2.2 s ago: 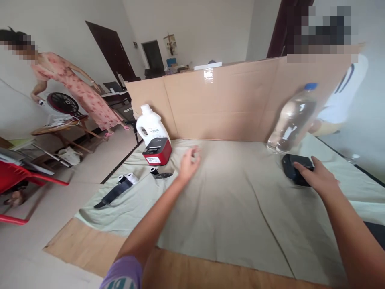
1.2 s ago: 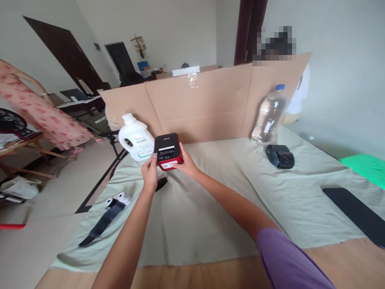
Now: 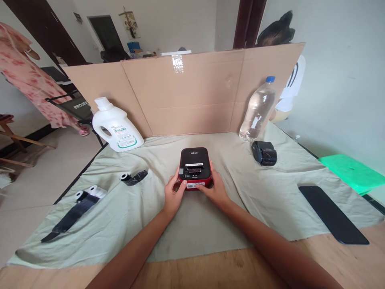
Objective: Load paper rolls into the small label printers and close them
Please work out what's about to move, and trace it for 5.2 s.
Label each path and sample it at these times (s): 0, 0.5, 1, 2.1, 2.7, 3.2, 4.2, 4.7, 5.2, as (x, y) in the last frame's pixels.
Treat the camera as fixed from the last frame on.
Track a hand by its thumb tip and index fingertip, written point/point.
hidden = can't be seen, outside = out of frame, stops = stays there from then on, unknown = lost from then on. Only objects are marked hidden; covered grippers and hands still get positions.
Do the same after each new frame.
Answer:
red and black label printer: (195, 168) (195, 167) (194, 168) (191, 167) (192, 168) (193, 168) (191, 159) (193, 159) (194, 159)
thin black paper roll: hidden hidden hidden hidden (193, 160) (170, 158) (131, 155) (134, 159) (133, 160)
left hand: (185, 180)/(180, 167) (182, 176)/(182, 174) (181, 176)/(182, 172) (180, 176)/(182, 172) (180, 176)/(182, 172) (180, 176)/(182, 171) (186, 177)/(187, 173) unknown
right hand: (197, 184)/(209, 160) (198, 184)/(208, 161) (199, 183)/(210, 159) (197, 161)/(197, 158) (195, 155)/(200, 156) (196, 165)/(192, 165) (129, 154)/(126, 147) (129, 163)/(129, 155) (128, 182)/(123, 179)

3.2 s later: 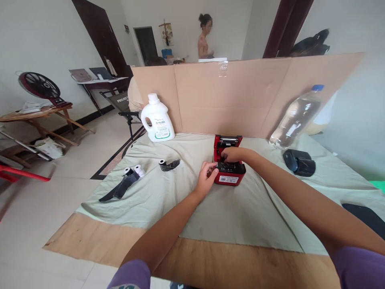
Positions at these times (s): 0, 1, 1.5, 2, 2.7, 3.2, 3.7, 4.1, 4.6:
red and black label printer: (229, 163) (228, 155) (229, 156) (229, 156) (229, 166) (230, 160) stops
black paper roll with white core: (166, 165) (166, 165) (166, 165) (164, 164) (224, 147) (234, 153) (229, 161) (227, 163) (233, 168)
thin black paper roll: (206, 152) (169, 144) (168, 150) stops
right hand: (228, 162)/(223, 162) (168, 143)/(166, 138) (164, 152)/(164, 145) (165, 167)/(160, 164) (232, 147)/(232, 142) (244, 152)/(243, 148) (233, 157)/(226, 152) (229, 159)/(225, 157) (242, 139)/(240, 137)

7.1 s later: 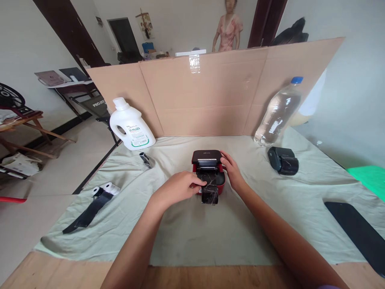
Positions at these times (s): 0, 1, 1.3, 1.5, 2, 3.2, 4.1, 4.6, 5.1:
red and black label printer: (208, 171) (209, 172) (208, 172) (209, 173) (208, 172) (136, 153) stops
small black label printer: (283, 161) (283, 161) (283, 161) (283, 161) (283, 161) (283, 161) (276, 161) (206, 177) (206, 180)
thin black paper roll: (145, 159) (145, 159) (145, 159) (142, 160) (120, 200) (125, 203) stops
left hand: (201, 188)/(209, 190) (165, 158)/(163, 155) (144, 154)/(140, 152) (145, 157)/(143, 153) (131, 188)/(128, 179) (123, 153)/(124, 156) (189, 223)/(196, 205) (189, 223)/(196, 205) (194, 178)/(195, 173)
right hand: (221, 158)/(219, 150) (222, 167)/(220, 156) (221, 166)/(219, 155) (221, 166)/(219, 154) (222, 167)/(219, 156) (129, 165)/(139, 146) (267, 157)/(283, 150) (196, 182)/(208, 165) (219, 177)/(216, 165)

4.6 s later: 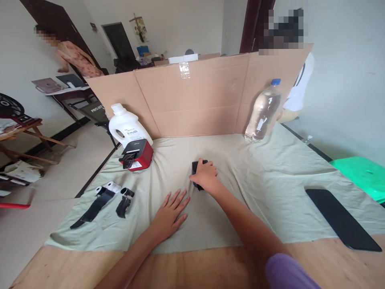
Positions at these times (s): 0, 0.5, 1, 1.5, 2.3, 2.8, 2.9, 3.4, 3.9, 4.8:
black paper roll with white core: hidden hidden hidden hidden hidden (201, 169) (201, 169) (200, 170) (200, 169) (188, 163)
left hand: (184, 214)/(190, 197) (188, 173)/(189, 169) (191, 170)/(192, 170) (191, 171)/(192, 172) (193, 170)/(194, 172) (193, 169)/(194, 173) (193, 169)/(193, 173) (194, 169)/(193, 174) (194, 169)/(193, 175) (189, 168)/(190, 159)
right hand: (190, 177)/(201, 161) (210, 172)/(208, 161) (208, 176)/(207, 165) (208, 176)/(207, 165) (209, 171)/(206, 162) (205, 158)/(204, 148) (205, 157)/(204, 148) (201, 171)/(201, 168) (201, 168)/(200, 166) (191, 160)/(189, 162)

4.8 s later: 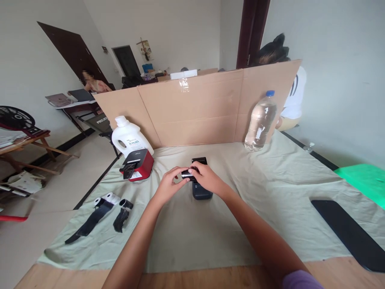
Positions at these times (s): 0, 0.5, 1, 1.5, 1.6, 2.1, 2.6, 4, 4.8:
thin black paper roll: (123, 212) (123, 212) (123, 212) (123, 212) (123, 212) (120, 207) (188, 180) hidden hidden
black paper roll with white core: (187, 174) (187, 171) (178, 177) (142, 195) (143, 194) (143, 200) stops
left hand: (188, 179)/(189, 170) (187, 177)/(188, 170) (181, 183)/(181, 178) (148, 197)/(143, 194) (149, 198)/(142, 193) (123, 206)/(118, 201) (192, 186)/(188, 173) (203, 194)/(206, 188) (204, 200)/(200, 182)
right hand: (190, 170)/(188, 173) (191, 175)/(186, 170) (186, 177)/(182, 167) (187, 177)/(184, 168) (187, 177)/(184, 168) (191, 171)/(188, 163) (190, 178)/(186, 170) (203, 177)/(200, 171) (198, 175)/(203, 174)

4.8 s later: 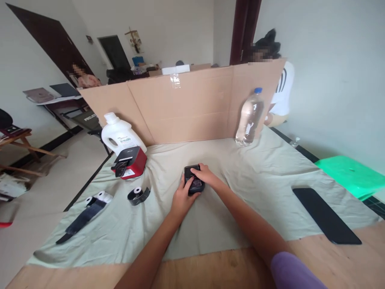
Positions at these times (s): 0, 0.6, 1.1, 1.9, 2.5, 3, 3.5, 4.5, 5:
red and black label printer: (130, 162) (130, 162) (130, 162) (130, 162) (129, 162) (163, 155) (191, 169) stops
small black label printer: (194, 179) (256, 153) stops
left hand: (197, 193)/(193, 177) (262, 166)/(254, 150) (262, 167)/(254, 152) (237, 159)/(236, 149) (116, 165)/(115, 162) (152, 162)/(150, 155) (181, 177)/(178, 168) (182, 179)/(180, 175) (180, 180)/(180, 173)
right hand: (191, 170)/(196, 169) (262, 144)/(259, 145) (262, 148)/(258, 147) (265, 143)/(269, 139) (130, 175)/(137, 156) (166, 168)/(174, 146) (197, 183)/(204, 162) stops

